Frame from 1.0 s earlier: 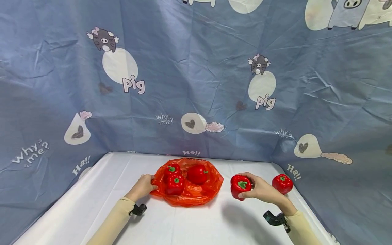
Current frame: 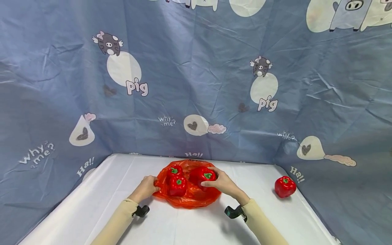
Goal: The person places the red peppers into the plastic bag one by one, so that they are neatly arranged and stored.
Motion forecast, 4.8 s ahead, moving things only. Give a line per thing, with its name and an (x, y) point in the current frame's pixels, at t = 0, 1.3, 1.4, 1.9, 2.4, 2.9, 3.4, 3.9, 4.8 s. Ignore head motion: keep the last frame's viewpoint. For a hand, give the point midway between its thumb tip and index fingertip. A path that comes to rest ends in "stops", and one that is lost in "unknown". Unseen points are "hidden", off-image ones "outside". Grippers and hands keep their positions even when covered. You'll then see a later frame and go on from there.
red bell pepper: (207, 178) (197, 187) stops
right hand: (200, 176) (192, 185) (192, 185) (195, 179) (202, 179) (219, 186) (244, 191) (273, 184) (291, 180)

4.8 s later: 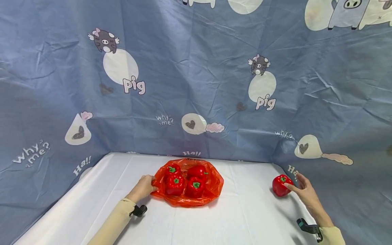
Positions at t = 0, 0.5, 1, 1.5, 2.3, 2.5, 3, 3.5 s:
red bell pepper: (282, 185) (283, 185) (283, 185) (283, 185) (257, 175) (240, 175) (207, 167) hidden
right hand: (289, 179) (286, 183) (280, 185) (282, 187) (252, 176) (235, 175) (202, 168) unknown

